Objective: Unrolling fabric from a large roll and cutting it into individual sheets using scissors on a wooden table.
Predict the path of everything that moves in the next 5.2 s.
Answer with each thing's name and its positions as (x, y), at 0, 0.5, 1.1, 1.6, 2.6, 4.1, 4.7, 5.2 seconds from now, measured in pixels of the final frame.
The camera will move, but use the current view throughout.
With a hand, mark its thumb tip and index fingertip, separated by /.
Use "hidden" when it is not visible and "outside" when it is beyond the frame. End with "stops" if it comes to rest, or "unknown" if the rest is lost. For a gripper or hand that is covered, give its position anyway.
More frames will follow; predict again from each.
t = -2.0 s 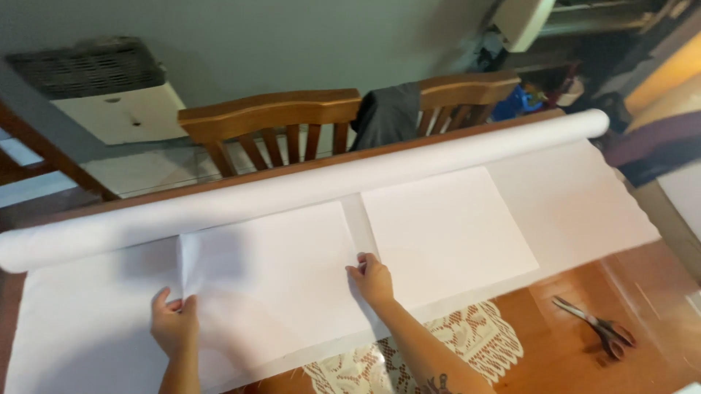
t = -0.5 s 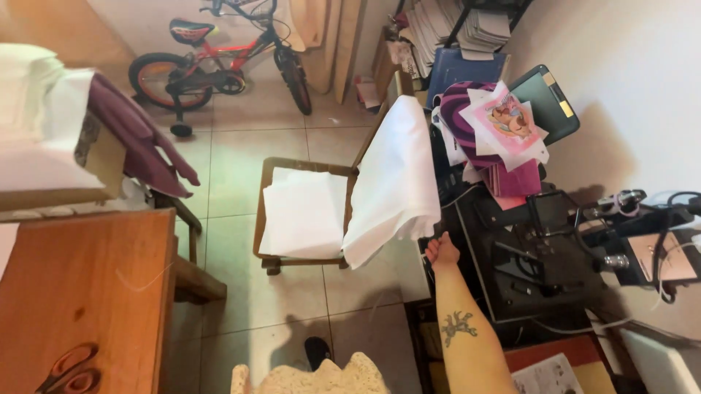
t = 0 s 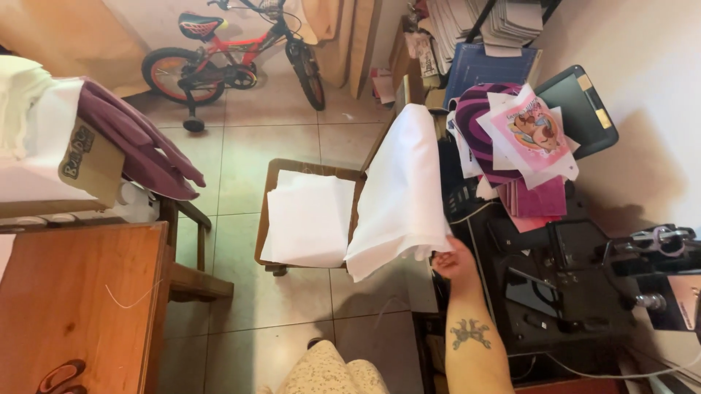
long folded white fabric strip: (400, 192) (399, 163) (140, 260) outside outside outside outside outside
right hand: (446, 236)/(445, 244) (397, 199)/(406, 206) outside outside outside outside outside outside

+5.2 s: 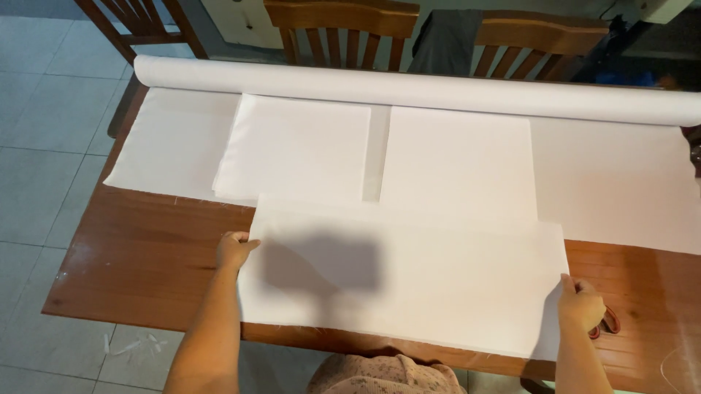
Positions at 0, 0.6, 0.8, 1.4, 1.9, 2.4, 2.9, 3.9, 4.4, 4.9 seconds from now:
long folded white fabric strip: (403, 276) (403, 278) (403, 279) (394, 281) (379, 287) (379, 277) (379, 277) (398, 274) (397, 279) (396, 283)
scissors with red and black handles: (606, 321) (606, 321) (606, 321) (606, 321) (606, 321) (653, 324) outside outside outside outside
left hand: (259, 241)/(252, 241) (251, 238)/(251, 240) (254, 258)/(243, 253) (237, 275)/(234, 281) (225, 280)/(225, 285) (311, 272)/(301, 260) (525, 345)/(528, 328) (565, 335)/(559, 305) (563, 343)/(559, 313) (563, 353)/(561, 322)
right hand: (570, 274)/(564, 290) (564, 281)/(571, 293) (574, 291)/(572, 309) (569, 310)/(564, 323) (554, 317)/(555, 332) (590, 320)/(605, 313) outside outside outside outside

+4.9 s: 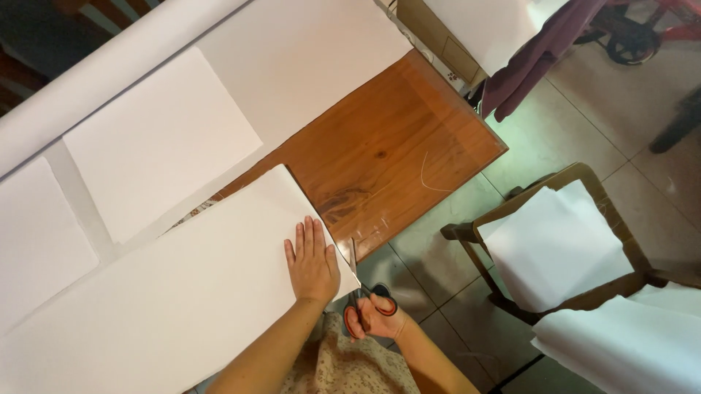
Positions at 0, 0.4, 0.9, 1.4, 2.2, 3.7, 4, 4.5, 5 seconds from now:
long folded white fabric strip: (181, 301) (179, 304) (179, 300) (181, 302) (174, 310) (179, 314) (177, 317) stops
scissors with red and black handles: (360, 289) (356, 283) (359, 285) (357, 277) (352, 273) (356, 271) (355, 266) (359, 261) (357, 255)
left hand: (328, 247)/(315, 221) (332, 253)/(319, 227) (318, 224)/(309, 200) (321, 225)/(307, 198) (331, 242)/(317, 215) (336, 242)/(327, 213) (341, 249)/(332, 219) (345, 259)/(340, 228) (346, 262)/(342, 231)
right hand: (371, 296)/(365, 326) (363, 290)/(353, 317) (365, 291)/(355, 317) (368, 283)/(363, 316) (367, 280)/(356, 314) (361, 280)/(357, 301) (364, 276)/(357, 301) (374, 267)/(357, 291) (363, 261)/(360, 283)

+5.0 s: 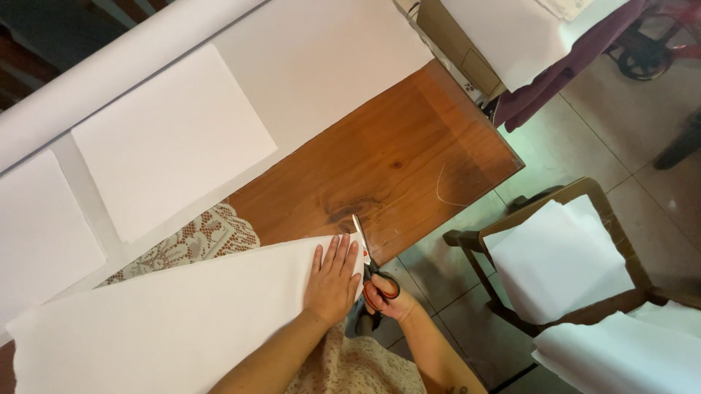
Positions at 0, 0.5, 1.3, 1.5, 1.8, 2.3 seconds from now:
long folded white fabric strip: (186, 326) (189, 316) (189, 316) (200, 306) (225, 282) (223, 295)
scissors with red and black handles: (368, 265) (371, 263) (407, 238) (439, 248) (436, 246) (435, 239)
left hand: (360, 274)/(357, 242) (359, 275)/(357, 244) (360, 272)/(357, 242) (359, 238)/(352, 209) (368, 188)/(349, 163) (268, 287)/(253, 260)
right hand: (375, 271)/(371, 293) (369, 278)/(367, 303) (412, 248)/(388, 268) (407, 254)/(410, 256) (398, 255)/(409, 253) (410, 262)/(414, 259)

